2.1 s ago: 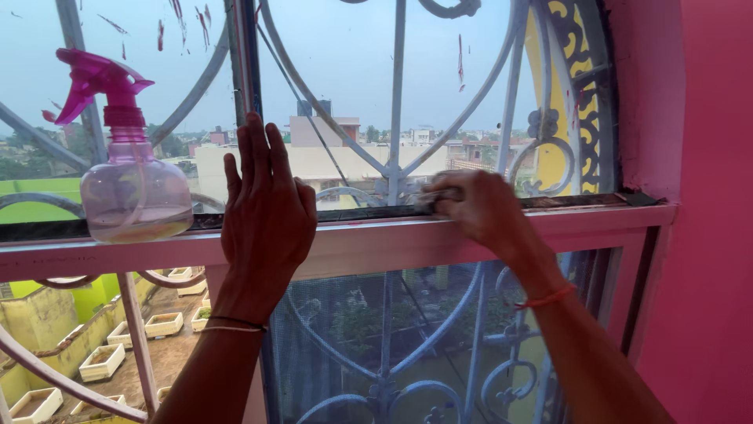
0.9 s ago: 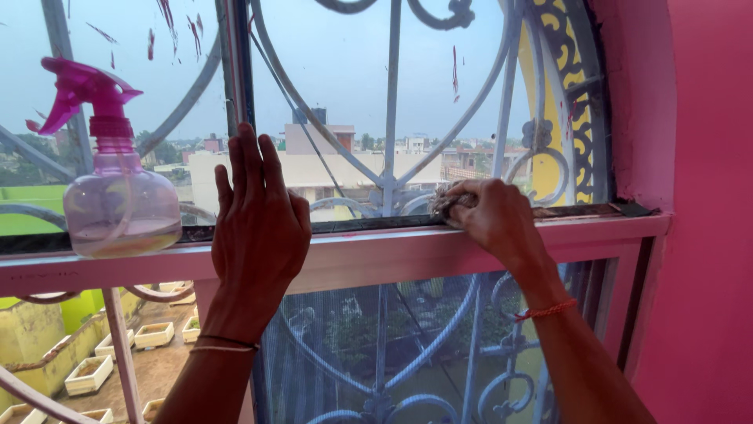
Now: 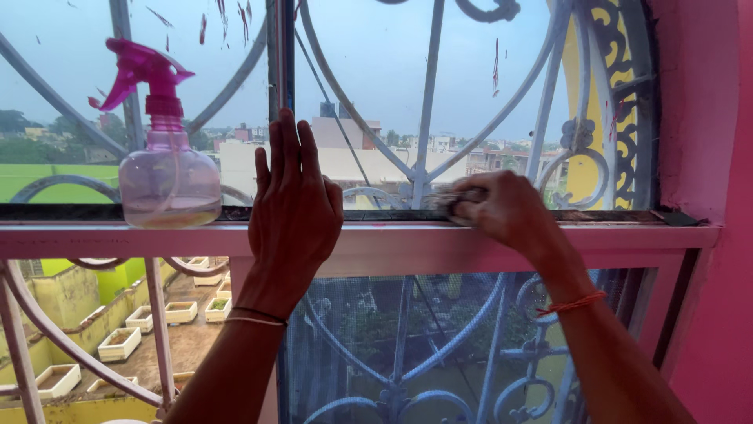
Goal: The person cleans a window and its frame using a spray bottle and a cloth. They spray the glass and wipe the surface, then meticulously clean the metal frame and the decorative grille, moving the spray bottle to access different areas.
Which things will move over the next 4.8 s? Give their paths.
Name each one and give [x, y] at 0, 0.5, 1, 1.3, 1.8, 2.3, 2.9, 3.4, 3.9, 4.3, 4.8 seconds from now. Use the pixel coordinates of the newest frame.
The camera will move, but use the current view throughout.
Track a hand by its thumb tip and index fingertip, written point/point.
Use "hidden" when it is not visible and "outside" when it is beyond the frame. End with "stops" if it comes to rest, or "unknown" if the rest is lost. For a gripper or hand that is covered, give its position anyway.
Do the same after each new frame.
crumpled grey cloth: [454, 204] [412, 201] [370, 205] [467, 208] [437, 200] [497, 208] [403, 191] [365, 217] [492, 212] [541, 208] [456, 216]
right hand: [460, 203]/[455, 191] [419, 215]/[407, 190] [378, 223]/[366, 202] [466, 229]/[465, 211] [429, 211]/[426, 206] [513, 204]/[510, 209] [413, 157]/[406, 166] [370, 215]/[375, 223] [495, 212]/[497, 208] [539, 203]/[544, 199] [460, 218]/[446, 215]

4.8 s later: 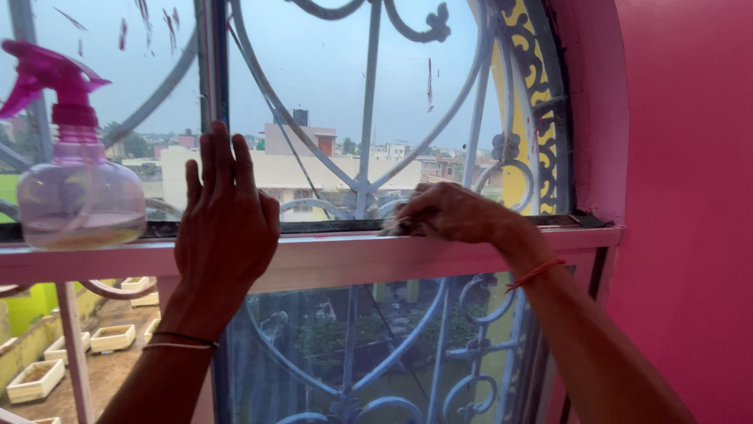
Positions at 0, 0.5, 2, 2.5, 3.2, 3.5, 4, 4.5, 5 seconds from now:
crumpled grey cloth: [404, 224] [505, 220] [509, 217] [487, 202] [354, 227] [371, 214] [349, 221] [377, 213] [397, 220]
left hand: [262, 193]/[233, 136] [262, 192]/[233, 136] [258, 190]/[230, 134] [263, 194]/[234, 136] [264, 195]/[234, 139] [272, 197]/[254, 147] [274, 198]/[256, 155] [267, 190]/[233, 141] [268, 194]/[236, 141]
right hand: [408, 226]/[394, 223] [514, 218]/[499, 216] [515, 216]/[501, 212] [477, 216]/[485, 199] [367, 222]/[341, 223] [375, 207]/[372, 216] [348, 231]/[348, 219] [375, 218]/[386, 224] [404, 230]/[407, 229]

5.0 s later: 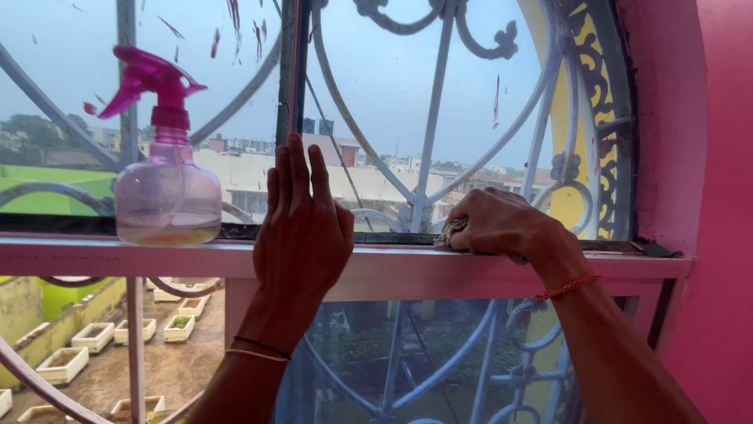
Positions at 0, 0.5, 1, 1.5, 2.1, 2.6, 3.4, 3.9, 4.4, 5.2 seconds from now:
crumpled grey cloth: [453, 233] [464, 231] [473, 234] [478, 236] [491, 232] [501, 231] [541, 238] [541, 236] [554, 232] [363, 224]
right hand: [461, 243]/[461, 242] [470, 240]/[460, 234] [469, 240]/[474, 239] [478, 236]/[477, 235] [487, 234]/[489, 228] [508, 242]/[500, 233] [540, 243]/[545, 232] [540, 244]/[536, 234] [557, 248]/[561, 220] [355, 235]/[359, 238]

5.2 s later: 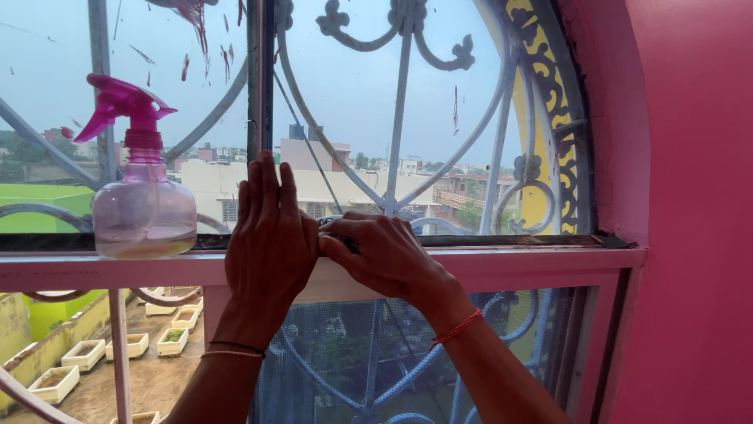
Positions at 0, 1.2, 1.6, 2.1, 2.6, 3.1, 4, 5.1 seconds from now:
crumpled grey cloth: [332, 230] [453, 234] [487, 222] [330, 234] [336, 237] [416, 195] [326, 231] [434, 240]
left hand: [302, 210]/[279, 164] [302, 210]/[286, 172] [304, 210]/[286, 171] [301, 207]/[281, 170] [303, 208]/[282, 170] [414, 236]/[414, 167] [344, 222]/[331, 234] [439, 240]/[426, 245]
right hand: [323, 240]/[329, 243] [473, 235]/[471, 235] [511, 203]/[503, 215] [318, 231]/[315, 233] [344, 231]/[342, 227] [433, 175]/[415, 184] [476, 263]/[487, 241] [494, 253]/[488, 240]

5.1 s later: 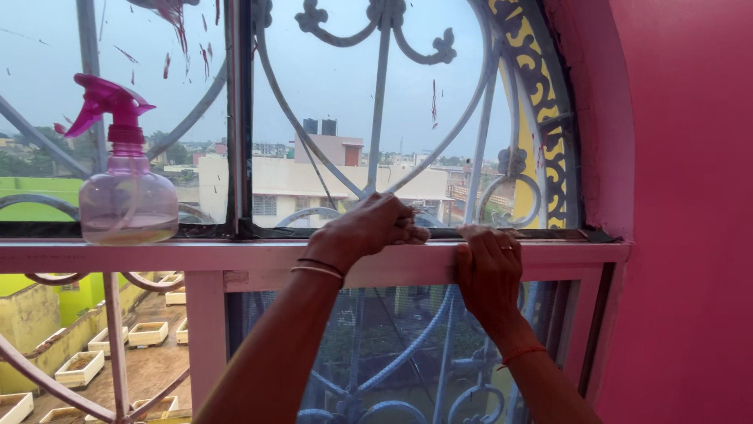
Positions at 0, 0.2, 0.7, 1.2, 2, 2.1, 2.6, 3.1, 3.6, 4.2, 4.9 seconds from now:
crumpled grey cloth: [408, 230] [371, 227] [292, 206] [385, 214] [283, 194] [281, 195] [357, 207] [281, 203] [304, 217] [284, 204] [293, 207]
left hand: [413, 230]/[401, 235] [377, 233]/[376, 232] [290, 216]/[287, 218] [394, 235]/[387, 230] [320, 216]/[300, 170] [316, 216]/[297, 168] [351, 224]/[372, 211] [307, 216]/[301, 203] [312, 233]/[313, 229] [307, 220]/[303, 198] [311, 225]/[309, 222]
right hand: [465, 242]/[461, 230] [466, 241]/[462, 235] [469, 241]/[463, 236] [467, 241]/[462, 239] [463, 237]/[466, 208] [462, 220]/[470, 190] [447, 194]/[458, 177] [456, 205]/[457, 185] [459, 207]/[459, 186] [488, 206]/[501, 178] [499, 213]/[484, 223]

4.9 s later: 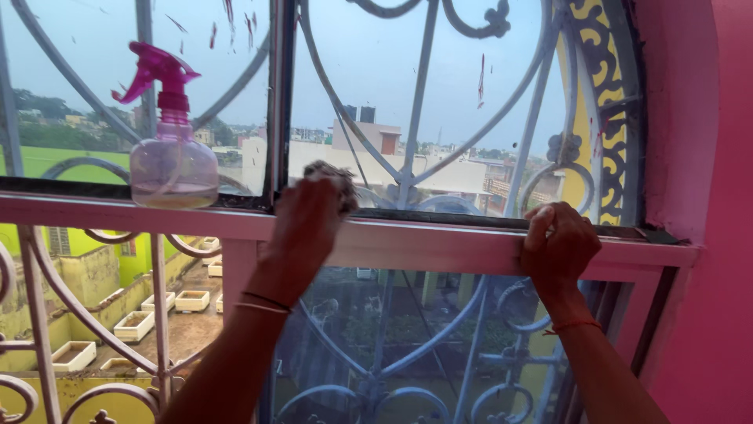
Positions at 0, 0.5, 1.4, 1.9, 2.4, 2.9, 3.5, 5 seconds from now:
crumpled grey cloth: [332, 188] [370, 191] [354, 192] [396, 194] [368, 195] [331, 185] [411, 190] [473, 215]
left hand: [349, 207]/[347, 204] [367, 204]/[377, 202] [354, 213]/[358, 214] [471, 245]/[449, 207] [427, 221]/[391, 212] [370, 208]/[352, 222] [434, 225]/[434, 232] [342, 207]/[325, 169]
right hand: [551, 206]/[533, 216] [550, 208]/[531, 216] [554, 212]/[536, 221] [554, 210]/[534, 220] [552, 211]/[533, 222] [551, 214]/[533, 225] [553, 210]/[534, 223] [473, 216]/[463, 223]

